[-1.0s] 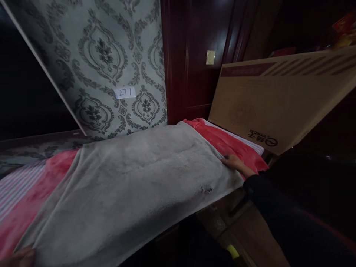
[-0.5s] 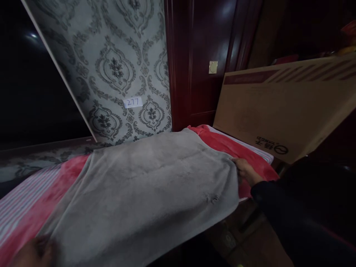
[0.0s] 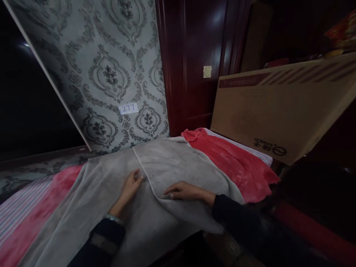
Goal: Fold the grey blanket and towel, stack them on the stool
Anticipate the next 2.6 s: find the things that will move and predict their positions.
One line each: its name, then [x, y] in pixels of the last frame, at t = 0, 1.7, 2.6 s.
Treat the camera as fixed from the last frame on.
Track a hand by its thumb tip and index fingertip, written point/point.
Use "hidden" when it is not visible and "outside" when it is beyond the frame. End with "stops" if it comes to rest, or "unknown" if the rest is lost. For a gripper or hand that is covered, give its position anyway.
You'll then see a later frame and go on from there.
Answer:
grey fleece towel: [139, 197] [144, 187] [141, 196]
left hand: [144, 175]/[141, 171] [148, 174]/[147, 170] [147, 172]/[148, 169]
right hand: [171, 197]/[165, 195] [193, 141]/[193, 138] [227, 173]/[228, 177]

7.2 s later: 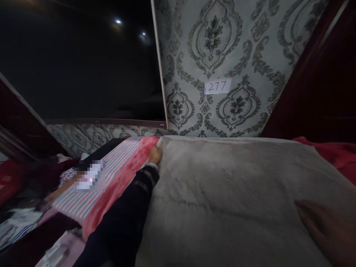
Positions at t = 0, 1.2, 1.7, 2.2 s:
grey fleece towel: hidden [207, 185] [202, 187] [218, 192]
right hand: [298, 214]/[292, 206] [314, 152]/[319, 154] [320, 152]/[319, 154] [257, 183]/[252, 168]

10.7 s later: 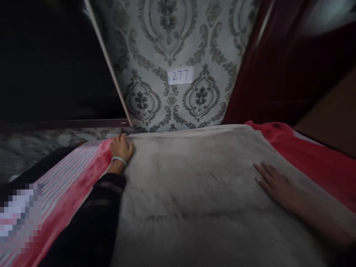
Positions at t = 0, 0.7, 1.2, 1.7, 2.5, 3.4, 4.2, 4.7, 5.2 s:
left hand: [134, 143]/[128, 136] [145, 144]/[142, 139] unknown
right hand: [258, 178]/[254, 166] [249, 138]/[250, 132] [244, 152]/[241, 143] [243, 157]/[243, 149] [304, 194]/[300, 184] [272, 214]/[261, 189] unknown

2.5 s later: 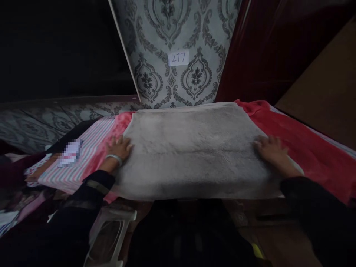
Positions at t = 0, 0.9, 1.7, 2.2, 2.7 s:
left hand: [139, 147]/[136, 139] [158, 153]/[155, 143] [133, 129]/[130, 127] [152, 124]/[153, 120] [139, 123]/[135, 120]
right hand: [253, 141]/[255, 138] [229, 150]/[227, 140] unknown

